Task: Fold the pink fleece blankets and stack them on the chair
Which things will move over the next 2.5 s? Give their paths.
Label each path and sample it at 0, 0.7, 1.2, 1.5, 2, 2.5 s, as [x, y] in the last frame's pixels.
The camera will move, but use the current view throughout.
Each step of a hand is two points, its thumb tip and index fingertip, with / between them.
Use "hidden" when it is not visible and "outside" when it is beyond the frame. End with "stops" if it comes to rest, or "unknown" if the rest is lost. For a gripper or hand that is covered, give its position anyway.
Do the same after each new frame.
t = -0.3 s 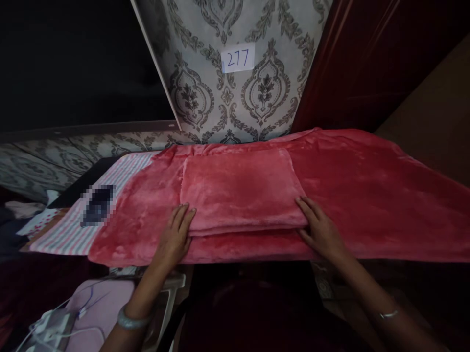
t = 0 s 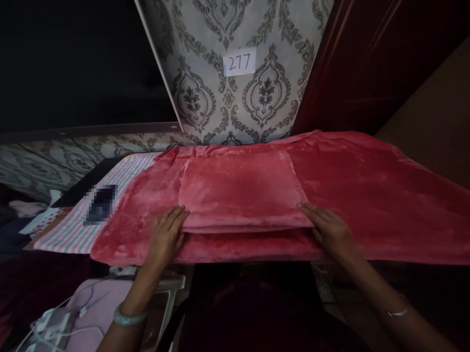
left hand: [180, 230]/[192, 212] [240, 213]/[233, 188] [237, 216]/[230, 192] [218, 219]/[209, 201] [228, 221]/[226, 200] [241, 230]/[244, 207]
right hand: [311, 222]/[297, 204] [245, 216]/[241, 192] [249, 215]/[246, 195] [276, 217]/[273, 198] [261, 195]/[250, 180] [238, 188]/[231, 175]

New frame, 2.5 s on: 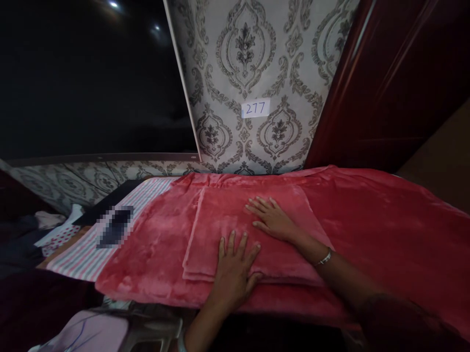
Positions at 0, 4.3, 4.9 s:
left hand: [256, 271]/[259, 244] [205, 197]/[204, 199] [209, 189]/[205, 185]
right hand: [253, 220]/[245, 206] [322, 226]/[314, 226] [298, 199]/[298, 191]

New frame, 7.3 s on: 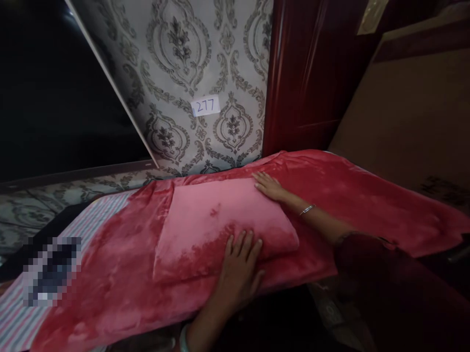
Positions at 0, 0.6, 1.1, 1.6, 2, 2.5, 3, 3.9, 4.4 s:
left hand: [260, 266]/[262, 239] [293, 268]/[293, 242] [292, 271]/[294, 247] [245, 269]/[247, 244] [246, 270]/[248, 246] [221, 266]/[221, 243] [214, 267]/[212, 246] [189, 263]/[187, 248] [189, 265]/[189, 248]
right hand: [253, 184]/[251, 174] [239, 199]/[232, 189] [242, 184]/[241, 176] [216, 223]/[206, 210] [221, 194]/[217, 186] [203, 207]/[196, 196] [195, 205]/[192, 195] [176, 242]/[165, 232] [180, 201]/[179, 197]

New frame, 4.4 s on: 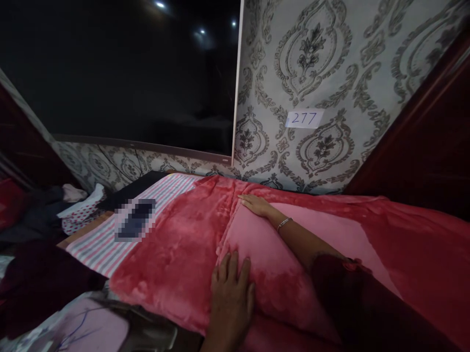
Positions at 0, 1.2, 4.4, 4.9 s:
left hand: [245, 279]/[248, 260] [351, 265]/[356, 256] [320, 219]/[307, 221] [305, 205]/[299, 207]
right hand: [240, 201]/[238, 196] [327, 311]/[312, 278] [316, 300]/[302, 270] [312, 298]/[298, 263]

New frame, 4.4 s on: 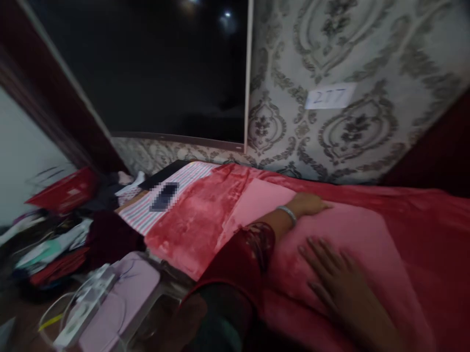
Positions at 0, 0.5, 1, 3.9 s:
left hand: [335, 207]/[321, 209] [322, 193]/[316, 195] [306, 188]/[295, 191] [364, 201]/[339, 200]
right hand: [314, 279]/[301, 250] [310, 276]/[298, 244] [303, 266]/[294, 242] [332, 266]/[324, 242]

